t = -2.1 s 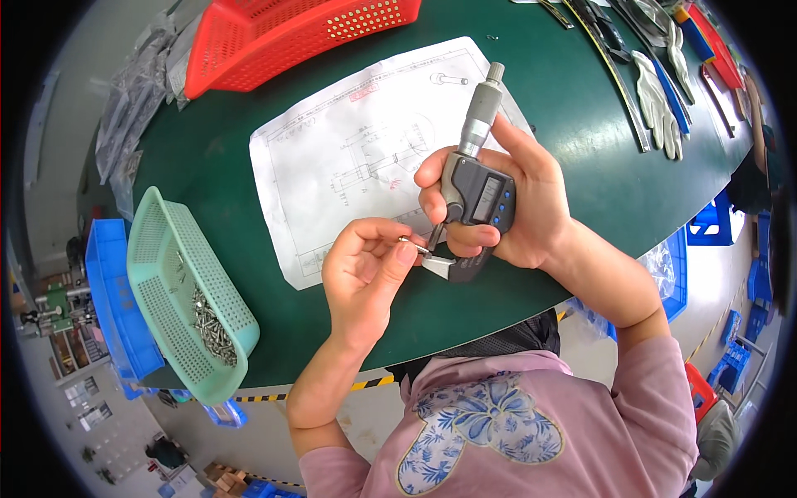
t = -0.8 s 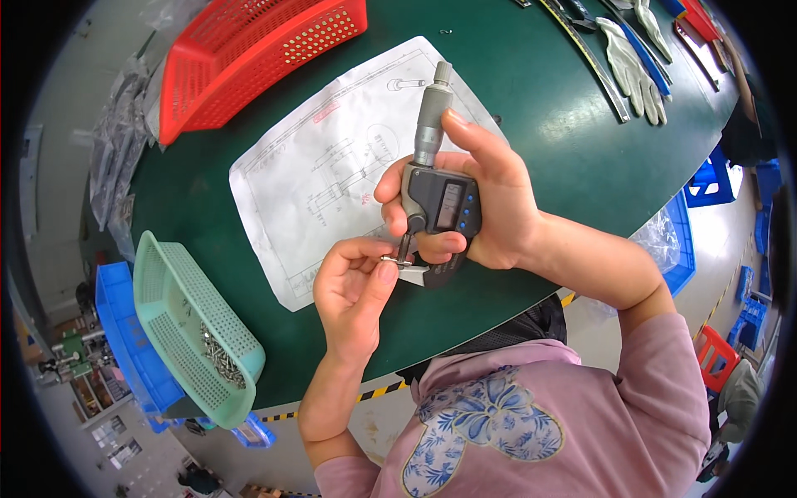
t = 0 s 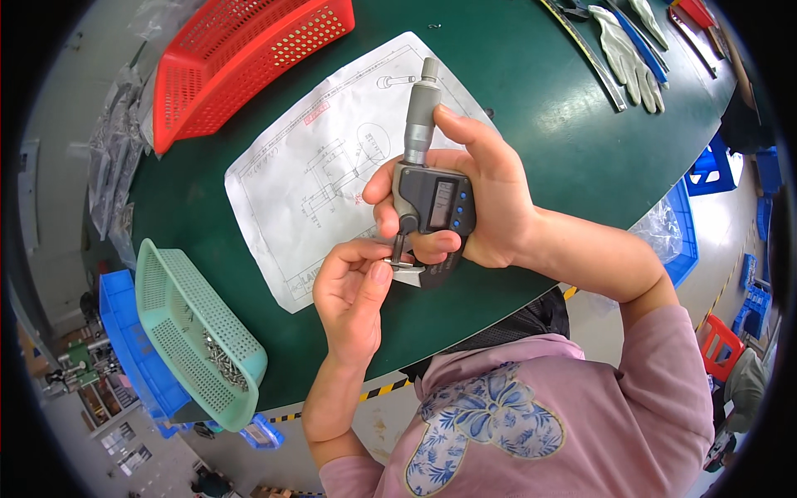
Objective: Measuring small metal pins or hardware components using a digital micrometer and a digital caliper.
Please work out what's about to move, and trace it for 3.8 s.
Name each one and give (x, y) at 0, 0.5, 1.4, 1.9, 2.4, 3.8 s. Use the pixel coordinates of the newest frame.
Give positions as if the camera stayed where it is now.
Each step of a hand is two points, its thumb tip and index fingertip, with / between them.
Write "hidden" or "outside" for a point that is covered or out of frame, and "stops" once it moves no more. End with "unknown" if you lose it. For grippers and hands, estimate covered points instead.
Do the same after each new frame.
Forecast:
gray digital micrometer: (427, 193) (424, 196) (423, 196) (425, 197) (423, 199) (461, 159)
left hand: (381, 267)/(383, 251) (383, 269)/(377, 255) (383, 273)/(377, 256) (385, 272)/(376, 254) (374, 271)/(368, 257) (217, 314)/(216, 311)
right hand: (449, 102)/(377, 197) (443, 103)/(373, 203) (440, 109)/(374, 203) (438, 107)/(382, 206) (439, 107)/(376, 206) (458, 84)/(413, 141)

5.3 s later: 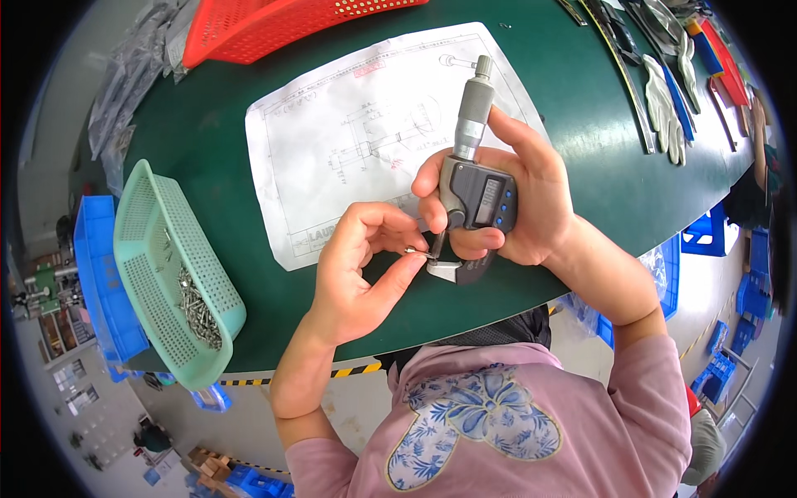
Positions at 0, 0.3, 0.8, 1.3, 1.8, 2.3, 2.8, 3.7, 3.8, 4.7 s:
gray digital micrometer: (472, 187) (471, 184) (474, 185) (473, 185) (471, 185) (481, 190) (486, 190) (492, 196) (491, 195) (497, 187)
small metal pin: (418, 253) (417, 250) (417, 251) (415, 253) (419, 254) (432, 259) (441, 264) (444, 267) (443, 266) (424, 251)
left hand: (417, 259)/(408, 226) (408, 259)/(400, 231) (406, 257)/(399, 240) (404, 258)/(402, 239) (407, 256)/(406, 239) (422, 262)/(418, 247) (434, 266)/(429, 253) (438, 274)/(433, 259) (437, 274)/(434, 259) (417, 258)/(428, 237)
right hand: (499, 103)/(428, 187) (496, 103)/(427, 188) (497, 106)/(426, 185) (497, 102)/(419, 189) (501, 99)/(416, 185) (508, 105)/(432, 194) (520, 109)/(440, 196) (549, 111)/(451, 205) (550, 112)/(452, 206) (534, 102)/(460, 188)

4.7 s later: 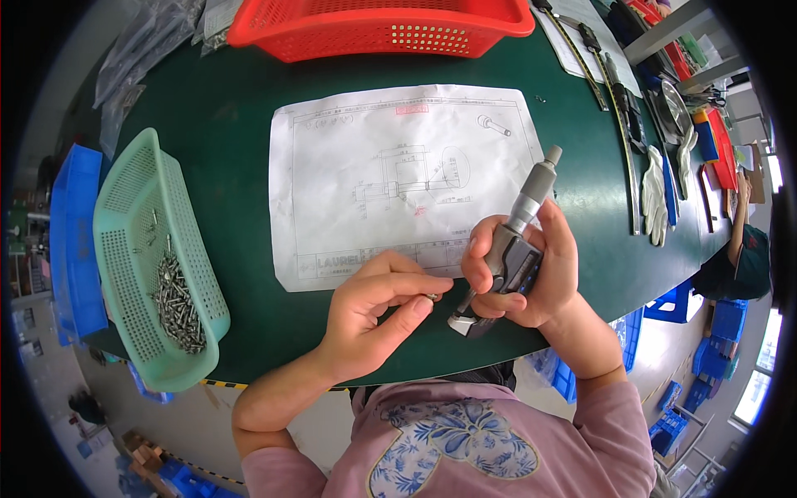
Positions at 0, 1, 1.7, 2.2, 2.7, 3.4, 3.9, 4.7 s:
gray digital micrometer: (512, 253) (499, 256) (497, 259) (493, 254) (495, 259) (488, 257) (487, 256) (494, 255)
small metal pin: (432, 296) (442, 320) (450, 326) (438, 321) (437, 322) (427, 313) (418, 306) (428, 306)
left hand: (423, 302)/(438, 284) (430, 320)/(434, 307) (439, 326)/(441, 319) (427, 319)/(429, 311) (423, 322)/(427, 312) (419, 311)/(421, 300) (417, 317)/(422, 296) (424, 310)/(430, 298)
right hand: (556, 181)/(485, 250) (529, 185)/(460, 254) (535, 186)/(463, 258) (525, 187)/(442, 249) (527, 188)/(448, 254) (523, 181)/(437, 256) (520, 183)/(437, 252) (531, 179)/(452, 248)

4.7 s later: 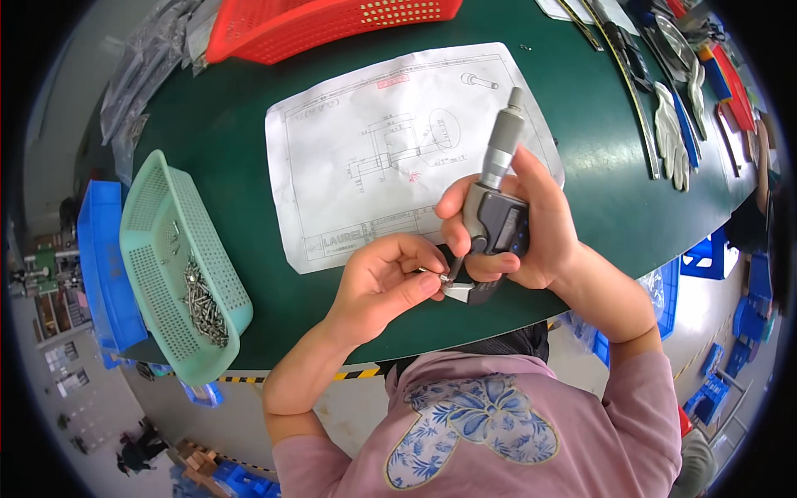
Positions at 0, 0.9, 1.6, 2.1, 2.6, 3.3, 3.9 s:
small metal pin: (433, 274) (448, 281) (445, 286) (443, 283) (432, 284) (442, 277) (426, 270)
left hand: (429, 278)/(435, 265) (447, 291)/(450, 277) (444, 293)/(447, 279) (440, 288)/(442, 277) (430, 292)/(430, 274) (440, 280)/(444, 268) (426, 275)/(430, 266)
right hand: (521, 128)/(446, 210) (542, 139)/(460, 230) (551, 140)/(448, 237) (551, 135)/(449, 231) (524, 134)/(434, 231) (537, 138)/(454, 220) (522, 145)/(444, 208)

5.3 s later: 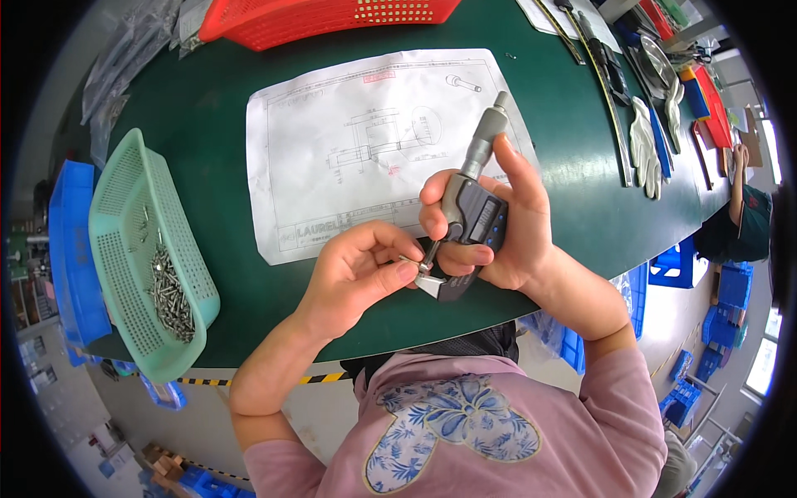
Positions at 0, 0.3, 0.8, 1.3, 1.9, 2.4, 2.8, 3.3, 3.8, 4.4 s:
gray digital micrometer: (472, 205) (477, 207) (484, 208) (525, 175) (488, 205) (488, 203) (486, 201) (480, 208) (584, 109) (540, 65)
small metal pin: hidden hidden hidden hidden (393, 261) (421, 269) (414, 269) (402, 278) (420, 250) (392, 250)
left hand: (409, 268)/(412, 256) (402, 273)/(403, 257) (207, 283)/(198, 281) (155, 273)/(151, 257) (361, 257)/(367, 249) (403, 256)/(412, 250) (397, 256)/(410, 249) (391, 258)/(402, 253) (419, 261)/(427, 239) (391, 257)/(397, 238)
right hand: (507, 134)/(429, 192) (501, 135)/(427, 205) (519, 139)/(437, 196) (569, 117)/(489, 135) (513, 130)/(436, 185) (506, 135)/(430, 195) (502, 131)/(424, 201) (494, 132)/(410, 207) (564, 86)/(569, 93) (525, 53)/(545, 68)

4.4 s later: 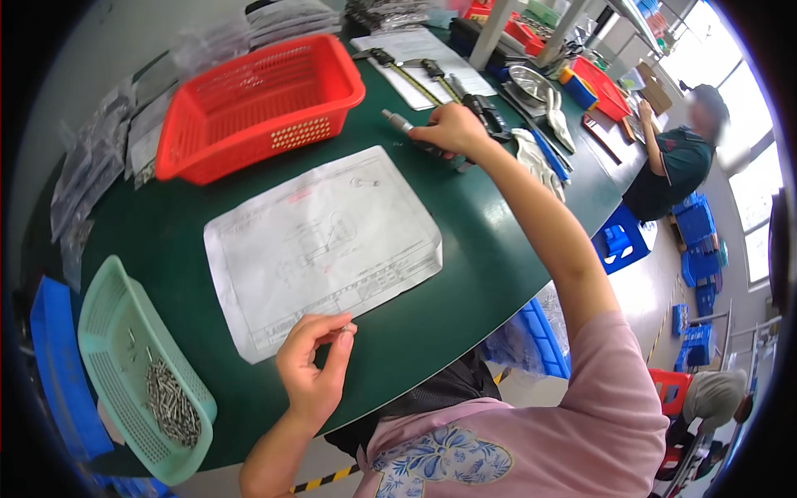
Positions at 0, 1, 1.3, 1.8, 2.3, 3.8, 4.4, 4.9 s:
digital caliper: (403, 75) (403, 68) (398, 64) (434, 27) (461, 148) (403, 285) (398, 293) (394, 291)
small metal pin: (345, 329) (254, 305) (261, 311) (253, 301) (283, 294) (295, 304) (315, 301) (318, 303)
left hand: (346, 334)/(346, 318) (248, 310)/(248, 304) (256, 314)/(256, 310) (235, 300)/(254, 295) (266, 297)/(281, 281) (280, 299)/(297, 300) (296, 312)/(313, 287) (297, 314)/(318, 290)
right hand: (415, 133)/(436, 138) (401, 69)/(408, 65) (378, 69)/(398, 58) (405, 22)/(425, 33) (445, 174)/(439, 142) (420, 300)/(438, 257) (426, 306)/(426, 264) (427, 303)/(422, 264)

